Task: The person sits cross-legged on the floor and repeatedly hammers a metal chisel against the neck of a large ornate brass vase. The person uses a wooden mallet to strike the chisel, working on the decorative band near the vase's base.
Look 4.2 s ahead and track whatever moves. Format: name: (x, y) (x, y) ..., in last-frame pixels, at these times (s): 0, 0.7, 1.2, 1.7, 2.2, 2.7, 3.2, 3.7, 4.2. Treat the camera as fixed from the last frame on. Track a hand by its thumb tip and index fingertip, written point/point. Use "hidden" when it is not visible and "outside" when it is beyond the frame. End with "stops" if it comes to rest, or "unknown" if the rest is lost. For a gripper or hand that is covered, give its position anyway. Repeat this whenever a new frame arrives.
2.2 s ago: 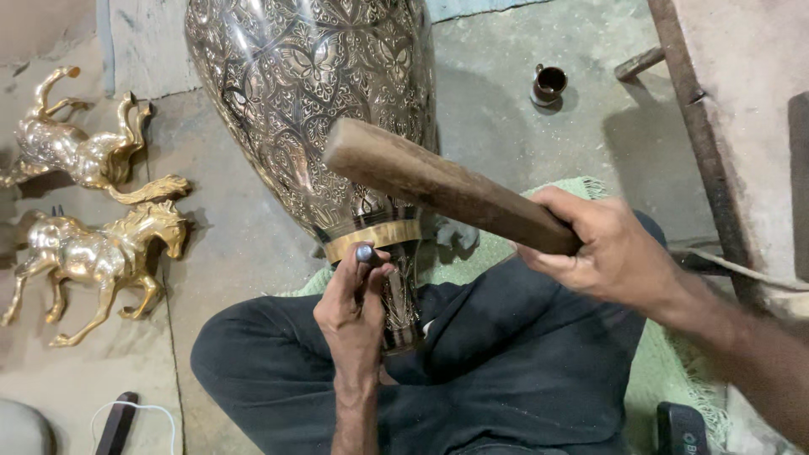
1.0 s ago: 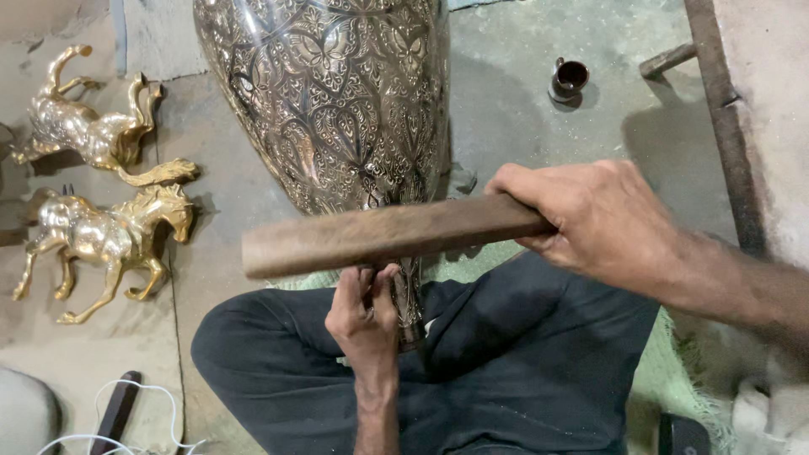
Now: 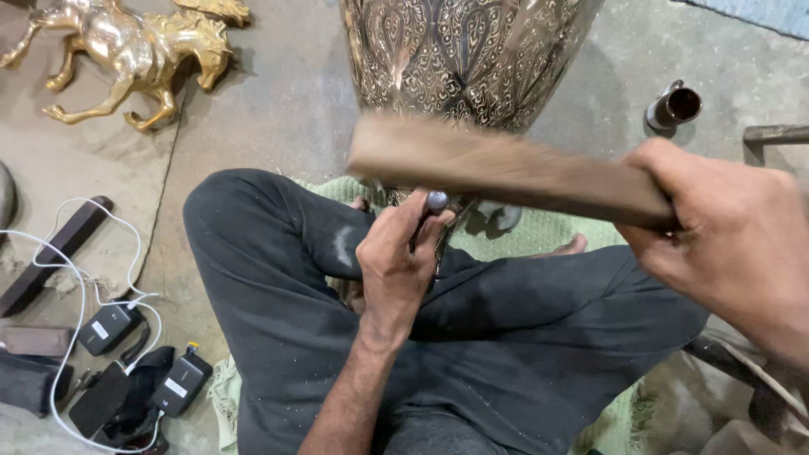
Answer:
wooden mallet stick: (516, 173) (495, 196) (478, 199) (458, 211) (454, 235) (484, 222) (610, 277) (494, 233) (437, 203)
metal chisel: (432, 209) (424, 227) (419, 239) (416, 248) (414, 262) (414, 231) (414, 200) hidden hidden
left hand: (442, 215)/(426, 188) (434, 214)/(434, 195) (434, 222)/(428, 204) (432, 228)/(428, 212) (421, 231)/(428, 221) (409, 221)/(384, 196) (427, 205)/(425, 181) (410, 207)/(413, 184) (406, 203)/(403, 184)
right hand: (622, 213)/(628, 178) (618, 207)/(621, 187) (591, 200)/(604, 187) (594, 207)/(592, 200) (579, 220)/(570, 208) (596, 252)/(589, 226) (563, 346)/(586, 333) (557, 319)/(586, 268) (569, 273)/(576, 254)

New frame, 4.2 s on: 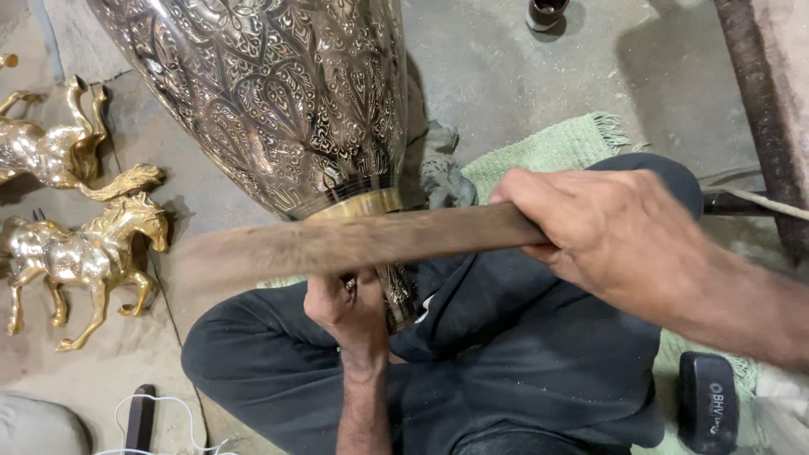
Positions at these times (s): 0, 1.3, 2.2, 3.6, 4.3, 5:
wooden mallet stick: (367, 243) (405, 212) (433, 197) (511, 247) (468, 324) hidden
metal chisel: hidden hidden (375, 231) (264, 234) (162, 139) (131, 101)
large ornate brass vase: (276, 70) (276, 70) (276, 70) (276, 70) (276, 70) (312, 34)
left hand: (356, 248)/(338, 236) (371, 238)/(359, 230) (380, 237)/(366, 209) (294, 241)/(265, 224) (133, 117)/(154, 121) (196, 96)/(234, 100)
right hand: (526, 225)/(519, 205) (530, 232)/(518, 195) (529, 244)/(530, 201) (577, 315)/(580, 265) (497, 21)/(477, 22) outside

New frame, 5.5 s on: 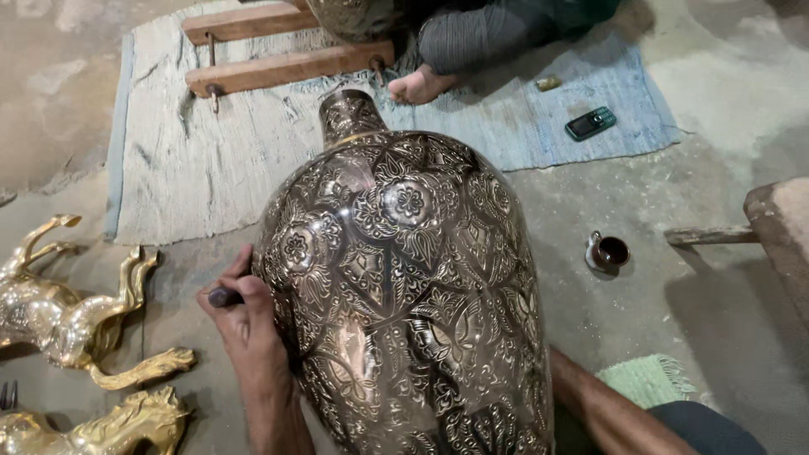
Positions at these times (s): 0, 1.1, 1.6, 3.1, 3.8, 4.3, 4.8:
wooden mallet stick: hidden hidden hidden (721, 401) (525, 219) (542, 309) outside
metal chisel: (226, 297) (242, 307) (195, 376) (244, 393) (244, 379) (244, 370) outside
large ornate brass vase: (407, 303) (413, 303) (404, 309) (386, 271) (391, 298) (387, 282) (387, 282)
left hand: (253, 266)/(233, 273) (223, 313)/(265, 307) (208, 351)/(219, 361) (220, 395)/(251, 370) (260, 336)/(301, 311) (253, 371)/(242, 352) outside
right hand: (496, 291)/(467, 294) (502, 261)/(472, 272) (507, 304)/(514, 295) (604, 346)/(583, 303) (519, 247)/(497, 238) (555, 304)/(563, 265) outside

